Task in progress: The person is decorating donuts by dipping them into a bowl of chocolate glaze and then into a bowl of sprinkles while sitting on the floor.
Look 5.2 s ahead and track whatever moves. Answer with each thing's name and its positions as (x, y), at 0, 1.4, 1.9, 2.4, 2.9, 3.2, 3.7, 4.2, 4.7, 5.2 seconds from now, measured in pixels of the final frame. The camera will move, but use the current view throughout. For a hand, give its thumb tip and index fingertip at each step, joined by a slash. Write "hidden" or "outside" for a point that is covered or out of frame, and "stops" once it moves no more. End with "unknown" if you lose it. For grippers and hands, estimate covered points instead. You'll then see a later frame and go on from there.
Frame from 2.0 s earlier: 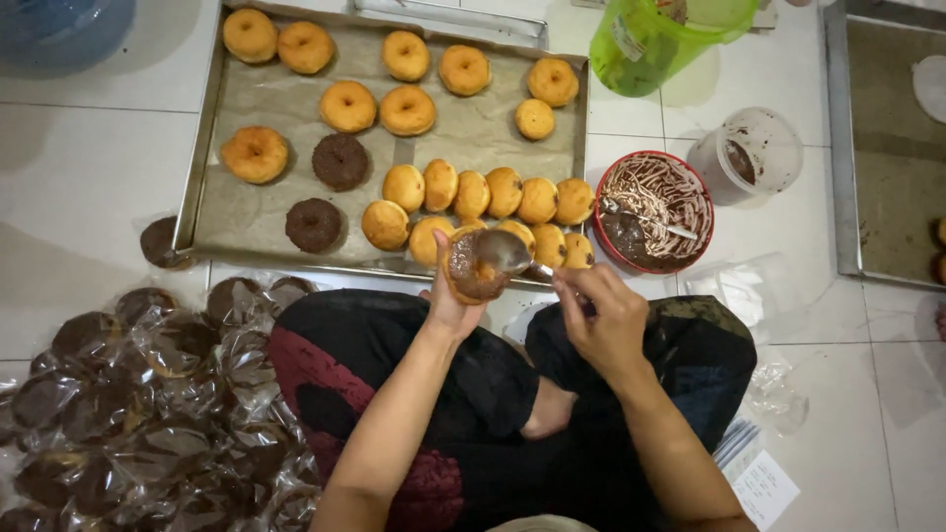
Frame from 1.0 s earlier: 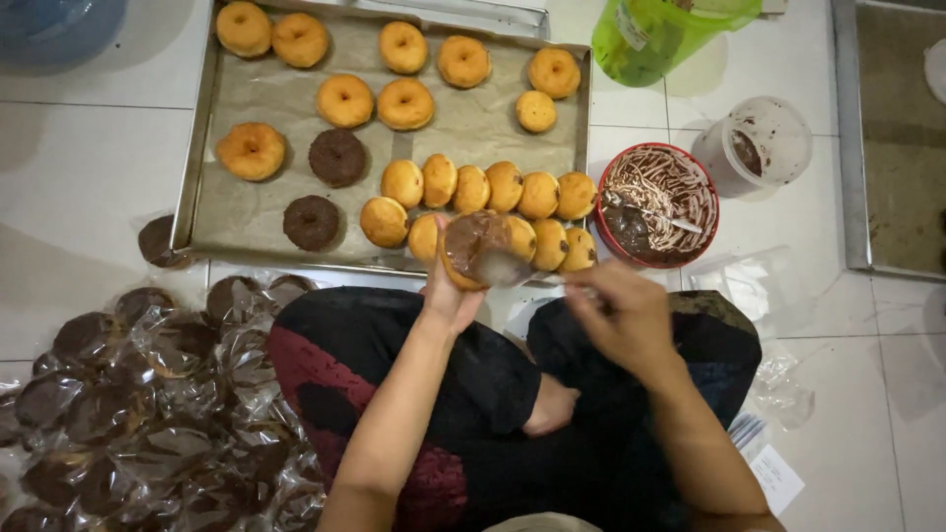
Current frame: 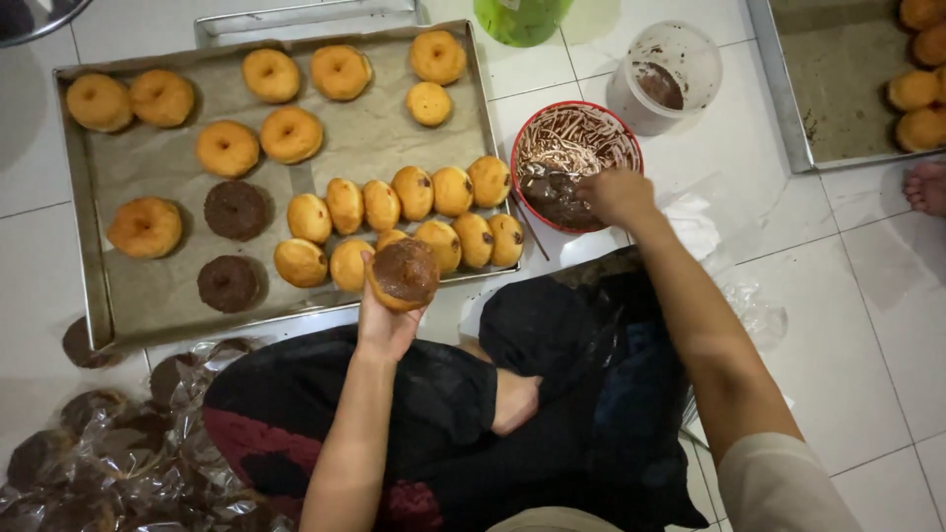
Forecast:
chocolate-glazed donut: (404, 275) (414, 258) (423, 261) (427, 259) (419, 252) (418, 249) stops
metal spoon: hidden (498, 234) (467, 250) (472, 275) (473, 262) (477, 267) (490, 257) (475, 262) (461, 261) (456, 276)
left hand: (363, 247)/(409, 252) (353, 234)/(420, 231) (362, 235)/(426, 233) (372, 240)/(420, 235) (369, 244)/(416, 230) (367, 245)/(410, 228) (367, 256)/(398, 229) (389, 262)/(395, 230) (389, 268)/(386, 226) (390, 268)/(377, 223)
right hand: (581, 194)/(576, 189) (515, 233)/(504, 235) (481, 255)/(471, 252) (492, 265)/(479, 262) (500, 261)/(487, 256) (495, 268)/(485, 261) (505, 263)/(498, 251) (491, 267)/(485, 255) (476, 269)/(469, 258) (470, 281)/(463, 270)

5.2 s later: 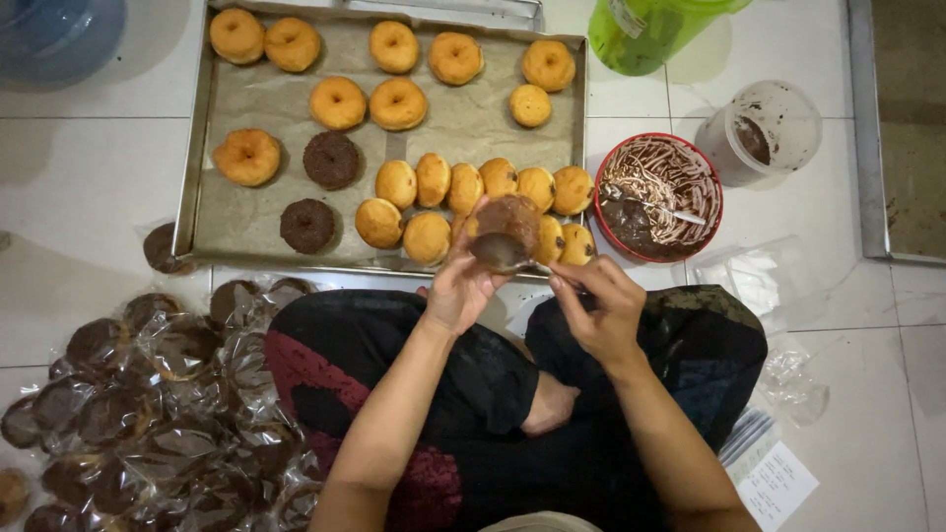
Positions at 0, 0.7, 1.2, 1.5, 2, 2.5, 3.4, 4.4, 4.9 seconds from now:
chocolate-glazed donut: (506, 231) (492, 243) (501, 261) (502, 260) (493, 254) (482, 254) (493, 239) (506, 251) (509, 245)
metal spoon: (541, 267) (591, 259) (586, 264) (593, 263) (570, 276) (550, 268) (532, 299) (600, 252) (552, 281)
left hand: (474, 247)/(473, 203) (465, 270)/(477, 225) (475, 283)/(501, 236) (477, 278)/(498, 229) (467, 276)/(488, 231) (453, 278)/(470, 229) (468, 268)/(476, 230) (481, 252)/(500, 212) (482, 243)/(491, 225)
right hand: (552, 275)/(550, 263) (598, 273)/(596, 260) (592, 277)/(593, 266) (602, 280)/(603, 270) (584, 288)/(581, 279) (563, 281)/(559, 273) (545, 305)/(536, 300) (612, 268)/(611, 264) (564, 294)/(562, 287)

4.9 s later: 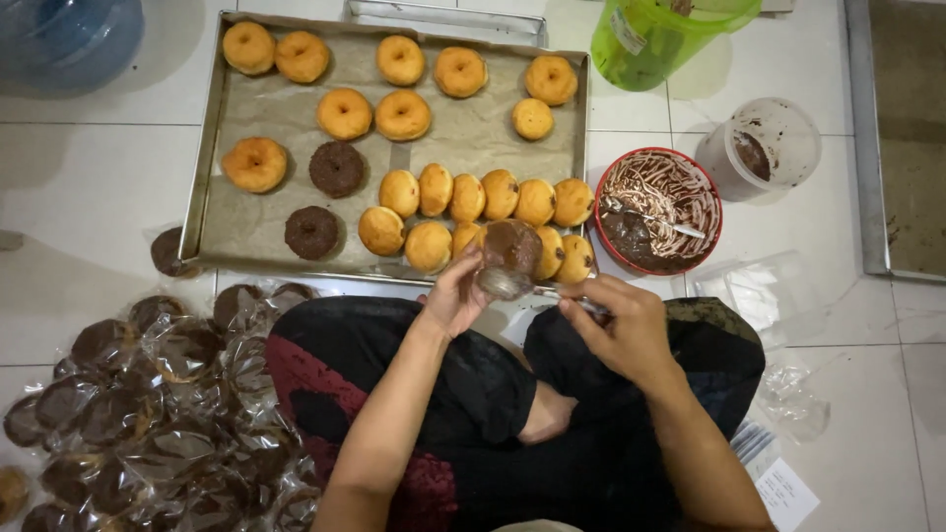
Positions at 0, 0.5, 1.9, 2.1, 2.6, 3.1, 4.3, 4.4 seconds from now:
chocolate-glazed donut: (508, 254) (512, 255) (506, 289) (505, 281) (498, 260) (509, 263) (510, 281) (502, 278)
metal spoon: (548, 291) (554, 282) (561, 266) (579, 251) (557, 295) (564, 253) (582, 269) (581, 271)
left hand: (481, 252)/(491, 234) (484, 256)/(493, 235) (490, 250)/(517, 261) (484, 239)/(517, 254) (471, 246)/(479, 227) (482, 257)/(491, 230) (481, 262)/(508, 258) (476, 255)/(506, 253)
right hand: (560, 304)/(558, 297) (566, 292)/(561, 282) (571, 279)/(570, 275) (586, 261)/(587, 251) (571, 307)/(570, 298) (581, 269)/(576, 264) (605, 283)/(589, 271) (602, 282)/(587, 272)

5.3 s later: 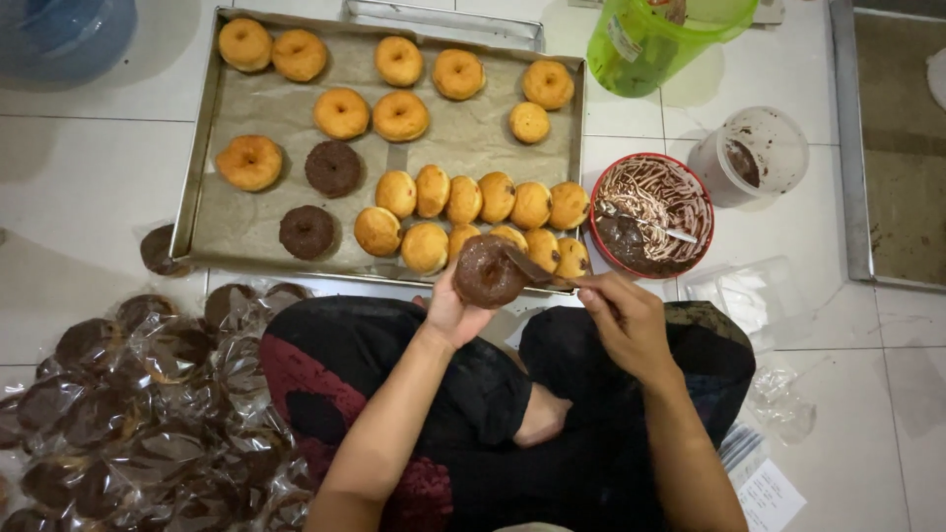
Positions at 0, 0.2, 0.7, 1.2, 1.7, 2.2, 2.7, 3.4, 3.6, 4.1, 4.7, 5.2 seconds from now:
chocolate-glazed donut: (489, 272) (479, 261) (472, 255) (495, 258) (495, 271) (544, 290) (604, 272) (627, 239) (635, 217) (694, 208) (866, 237) (868, 280)
metal spoon: (562, 281) (550, 295) (524, 305) (548, 289) (558, 304) (593, 263) (689, 292) (652, 247) (654, 248) (659, 250) stops
clear plastic tub of chocolate sprinkles: (748, 157) (748, 157) (748, 157) (748, 157) (748, 157) (748, 157) (748, 157) (748, 157) (748, 157) (748, 157) (748, 157) (798, 143)
left hand: (463, 247)/(493, 248) (449, 238)/(481, 235) (437, 239)/(463, 224) (459, 241)/(479, 227) (473, 248)/(495, 249) (519, 259)/(537, 257) (579, 251)/(585, 241) (600, 235)/(604, 202) (613, 220)/(611, 174) (653, 233)/(659, 189) (729, 139)/(703, 125) (732, 132)/(750, 119)
right hand: (581, 290)/(568, 283) (561, 315)/(553, 310) (543, 315)/(533, 310) (561, 304)/(554, 292) (573, 311)/(568, 306) (610, 274)/(615, 277) (722, 304)/(723, 296) (659, 254)/(658, 252) (656, 245)/(663, 220) (714, 239)/(722, 216) (872, 263)/(863, 237) (863, 301)/(849, 275)

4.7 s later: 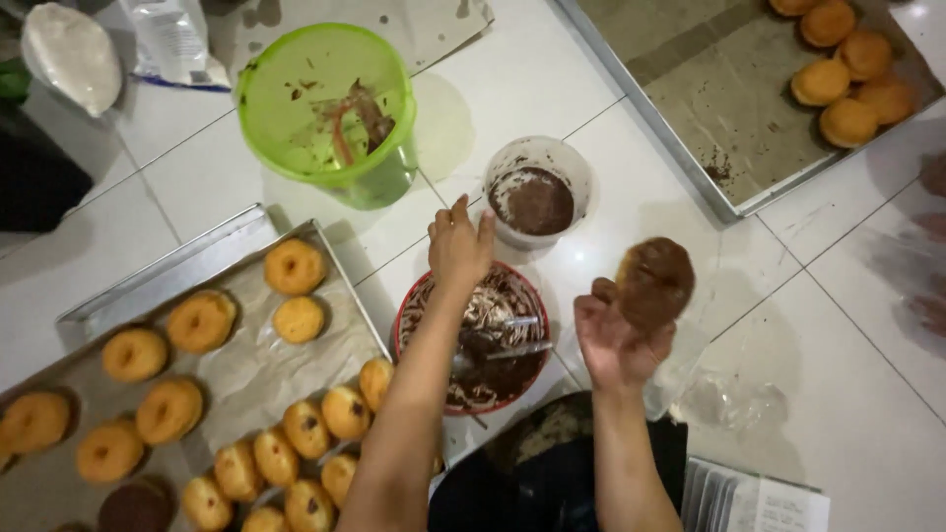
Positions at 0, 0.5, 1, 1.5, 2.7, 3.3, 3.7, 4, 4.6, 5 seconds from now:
chocolate-glazed donut: (655, 284) (706, 291) (710, 455) outside outside outside outside outside outside outside
clear plastic tub of chocolate sprinkles: (535, 194) (534, 203) (521, 485) outside outside outside outside outside outside outside
left hand: (487, 212)/(462, 201) (462, 238)/(475, 206) (440, 463)/(428, 476) outside/(495, 520) outside/(514, 495) outside/(513, 495) outside/(504, 502) outside/(500, 507) outside outside
right hand: (675, 318)/(655, 280) (712, 325)/(687, 290) (748, 505)/(711, 420) outside outside outside outside outside outside outside

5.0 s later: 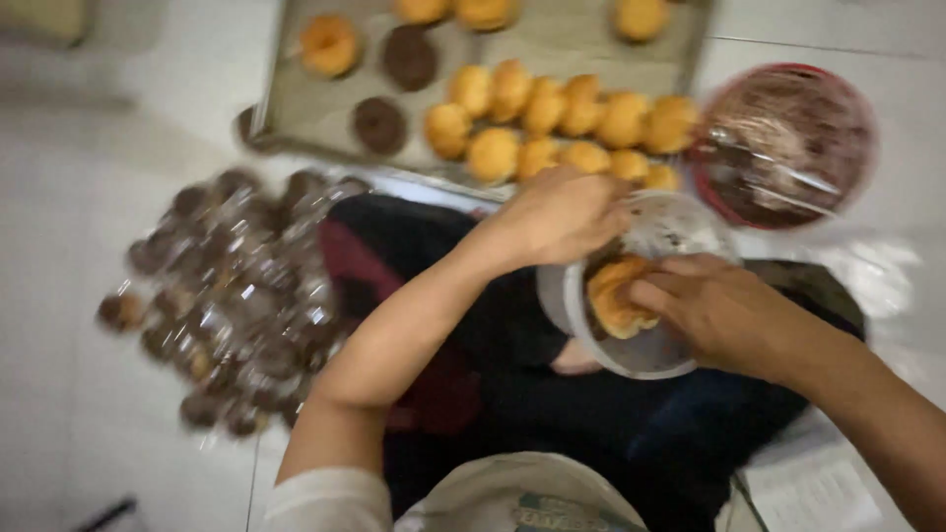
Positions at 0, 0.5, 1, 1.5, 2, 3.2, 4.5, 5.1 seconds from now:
chocolate-glazed donut: (621, 297) (583, 263) (621, 235) (621, 220) (694, 212) outside (647, 183) (559, 8)
clear plastic tub of chocolate sprinkles: (643, 284) (593, 261) (600, 227) (598, 213) (637, 210) outside outside outside
left hand: (619, 214)/(611, 212) (576, 198)/(566, 201) (579, 167)/(574, 168) (576, 154)/(572, 162) (596, 152)/(586, 152) (936, 120)/(906, 95) (605, 175)/(620, 167) (531, 18)/outside
right hand: (673, 329)/(632, 304) (598, 276)/(574, 242) (648, 234)/(623, 206) (668, 239)/(607, 196) (733, 215)/(700, 175) outside (667, 224)/(678, 166) (695, 163)/(707, 123)

